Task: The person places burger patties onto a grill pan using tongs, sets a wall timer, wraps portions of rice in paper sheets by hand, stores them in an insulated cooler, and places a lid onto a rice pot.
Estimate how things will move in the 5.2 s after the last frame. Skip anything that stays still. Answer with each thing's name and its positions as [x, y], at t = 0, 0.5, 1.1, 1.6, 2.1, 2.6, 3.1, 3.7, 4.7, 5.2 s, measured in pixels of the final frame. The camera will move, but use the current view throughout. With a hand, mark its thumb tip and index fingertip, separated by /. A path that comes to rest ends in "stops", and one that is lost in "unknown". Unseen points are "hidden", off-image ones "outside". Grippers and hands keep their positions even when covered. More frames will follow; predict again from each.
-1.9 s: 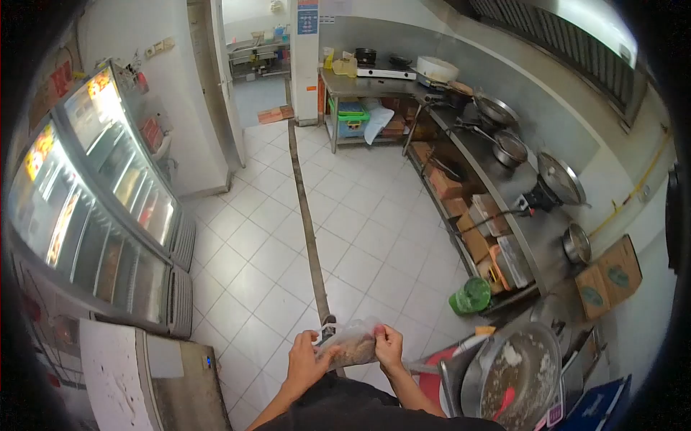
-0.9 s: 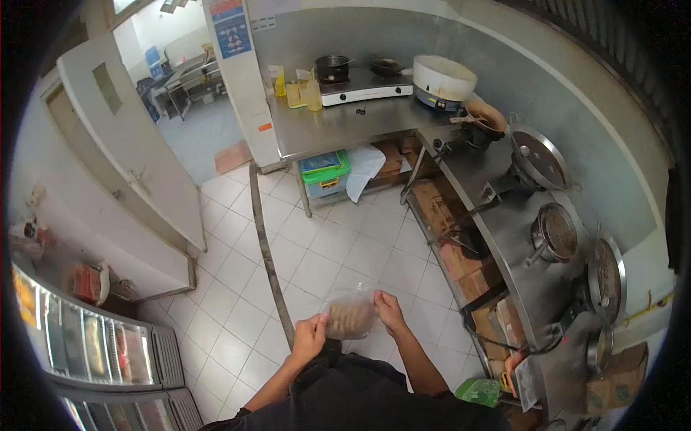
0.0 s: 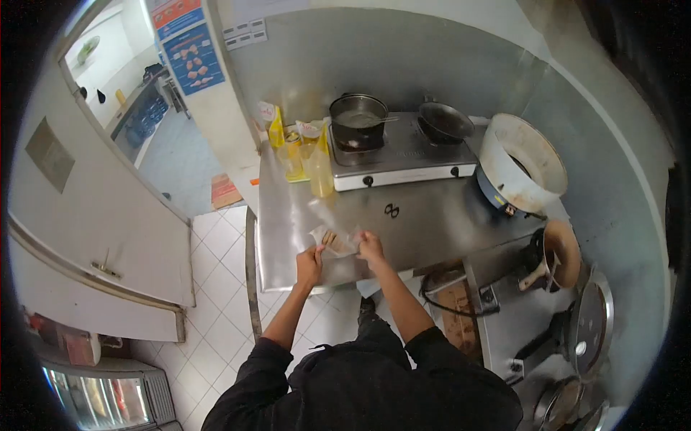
clear plastic bag of burger patties: [334, 239] [332, 226] [335, 225] [333, 231] stops
black two-handled pot with wire strainer: [358, 120] [358, 120] [358, 120] [358, 120] [358, 120] [358, 120] [361, 118] [414, 155] [470, 209] [473, 208]
left hand: [322, 247]/[319, 256] [332, 251]/[329, 254] [338, 257]/[330, 258] [337, 261]/[328, 262] [340, 271]/[318, 262] [371, 139]/[371, 149] [365, 130]/[371, 137] [384, 157]/[386, 170] [444, 179]/[438, 186] [449, 205]/[448, 211]
right hand: [360, 230]/[356, 237] [350, 226]/[349, 231] [363, 226]/[360, 223] [364, 229]/[364, 232] [392, 191]/[392, 194] [370, 82]/[369, 85] [354, 91]/[358, 96] [443, 135]/[443, 142] [501, 229]/[498, 235] [460, 264]/[458, 264]

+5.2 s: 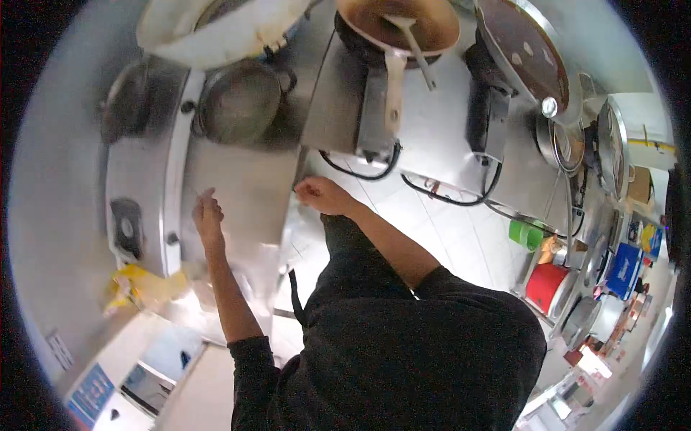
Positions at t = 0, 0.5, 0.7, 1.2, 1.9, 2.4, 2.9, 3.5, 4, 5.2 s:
square black grill pan: hidden [443, 174] [443, 174] [446, 174] [465, 187] [479, 254] [380, 306] [120, 278] [111, 250] [124, 244]
long metal tongs: hidden hidden hidden [438, 176] [468, 199] [484, 263] [403, 297] [132, 275] [118, 251] [131, 261]
left hand: [208, 193]/[218, 190] [352, 324]/[355, 327] [377, 350]/[382, 353] [412, 339]/[416, 342] [418, 337]/[421, 340] [411, 361]/[412, 364] [377, 359]/[372, 358] [340, 348]/[342, 347] [328, 343]/[334, 339] [329, 348]/[336, 345]
right hand: [299, 197]/[299, 191] [427, 281]/[429, 280] [441, 248]/[440, 250] [426, 173]/[423, 184] [465, 216]/[466, 219] [487, 297]/[492, 297] [424, 324]/[429, 321] [175, 289]/[179, 286] [145, 262]/[146, 259] [181, 236]/[177, 233]

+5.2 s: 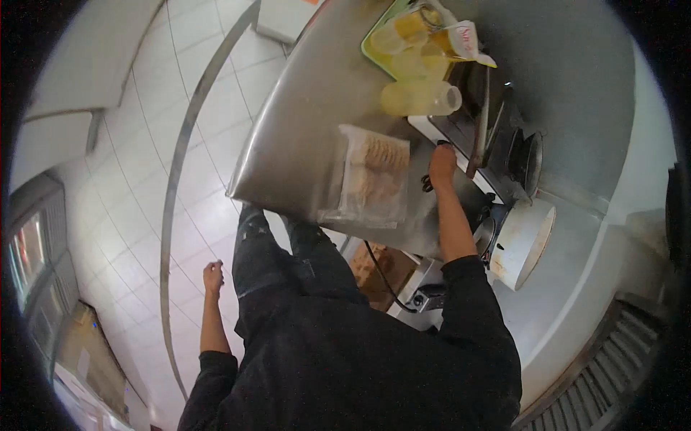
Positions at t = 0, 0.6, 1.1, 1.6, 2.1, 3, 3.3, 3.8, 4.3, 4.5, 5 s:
square black grill pan: [477, 92] [477, 92] [477, 92] [477, 92] [477, 92] [477, 92] [477, 92] [477, 92] [477, 92] [492, 90] [498, 95]
left hand: [219, 260]/[222, 265] [231, 287]/[234, 290] [230, 304]/[233, 308] [215, 284]/[218, 288] [187, 219]/[189, 223] [195, 230]/[197, 234] [198, 225]/[200, 230] [203, 232]/[204, 236] [199, 207]/[201, 212] [198, 212]/[198, 216] [197, 228]/[197, 226]
right hand: [439, 154]/[443, 152] [441, 154]/[447, 147] [447, 148]/[454, 146] [477, 42]/[487, 40] [481, 32]/[488, 33] [486, 35]/[491, 46] [488, 32]/[494, 44] [488, 169]/[483, 176] [474, 149]/[482, 163] [473, 155]/[480, 169] [488, 169]/[494, 181]

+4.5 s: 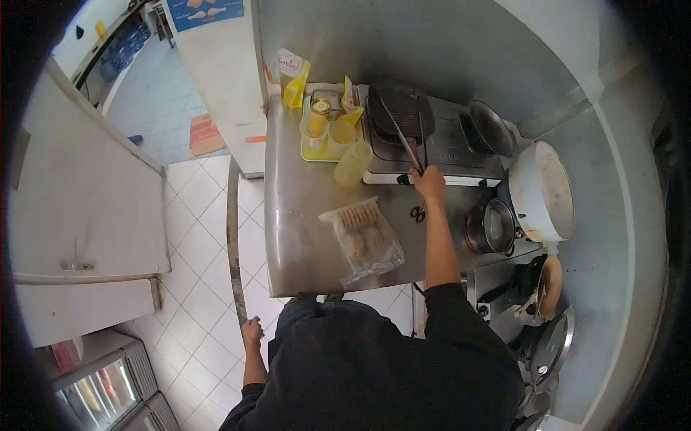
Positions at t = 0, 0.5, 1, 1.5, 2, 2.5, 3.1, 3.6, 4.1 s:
left hand: [258, 317]/[260, 320] [264, 331]/[265, 331] [273, 328]/[270, 331] [277, 321]/[278, 326] [287, 343]/[282, 344] [287, 331]/[283, 335] [283, 331]/[280, 336] [281, 335]/[278, 339] [286, 328]/[287, 331]
right hand: [410, 171]/[427, 175] [414, 173]/[434, 175] [364, 255]/[370, 244] [378, 299]/[381, 288] [386, 292]/[390, 286] [391, 288]/[393, 286] [432, 189]/[421, 188] [431, 187]/[423, 185] [429, 236]/[426, 235]

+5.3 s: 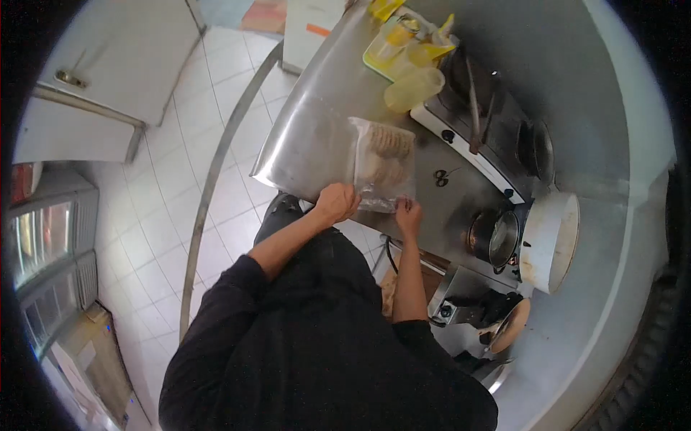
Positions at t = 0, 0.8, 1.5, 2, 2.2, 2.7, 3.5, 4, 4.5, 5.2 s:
clear plastic bag of burger patties: [383, 164] [383, 161] [386, 168] [386, 168] [386, 168] [386, 168] [386, 168] [389, 161] [383, 166] [358, 157]
long metal tongs: [482, 108] [482, 108] [477, 105] [476, 101] [478, 102] [473, 102] [467, 104] stops
left hand: [355, 198]/[347, 195] [355, 208]/[344, 198] [249, 222]/[237, 213] [212, 264]/[208, 267] [214, 250]/[211, 251] [225, 224]/[213, 225] [342, 198]/[318, 197] [358, 193]/[351, 188] [381, 202]/[358, 211] [362, 120]/[351, 119]
right hand: [401, 197]/[401, 200] [402, 196]/[404, 197] [489, 150]/[469, 143] [479, 142]/[470, 137] [481, 141]/[472, 137] [482, 148]/[467, 137] [392, 230]/[394, 228] [416, 196]/[410, 200] [393, 127]/[393, 128] [453, 89]/[459, 85]

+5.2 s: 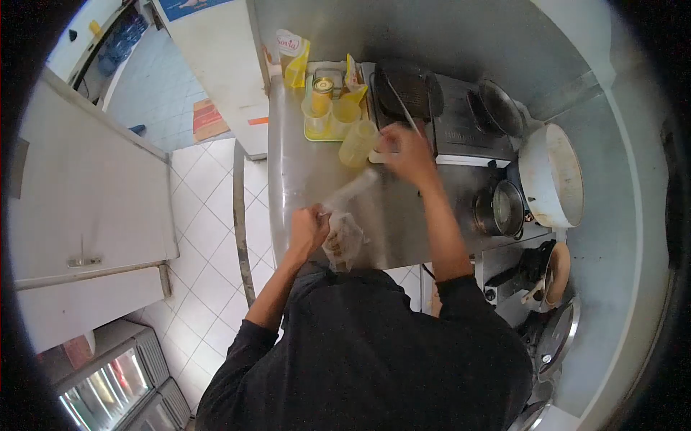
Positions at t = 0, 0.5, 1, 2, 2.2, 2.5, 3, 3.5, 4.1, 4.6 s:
clear plastic bag of burger patties: [342, 237] [350, 240] [348, 237] [359, 237] [362, 238] [361, 239] stops
long metal tongs: [408, 110] [419, 107] [438, 243] [402, 272] [405, 272] [409, 273] [429, 264] [460, 198] [465, 156] [443, 253]
round burger patty: hidden hidden hidden hidden hidden hidden [363, 242] [407, 149] [421, 93] [391, 200]
left hand: [329, 212]/[320, 215] [325, 240]/[325, 250] [329, 228]/[330, 242] [350, 238]/[344, 249] [359, 242]/[352, 251] [364, 244]/[356, 251] [347, 229]/[343, 240] [343, 226]/[340, 235] [338, 226]/[336, 234] [338, 219]/[335, 227]
right hand: [380, 147]/[384, 136] [434, 131]/[452, 125] [496, 259]/[496, 241] [449, 293]/[451, 281] [449, 298]/[452, 283] [448, 291]/[451, 280] [472, 286]/[470, 277] [490, 238]/[487, 238] [485, 200]/[477, 198] [469, 294]/[463, 295]

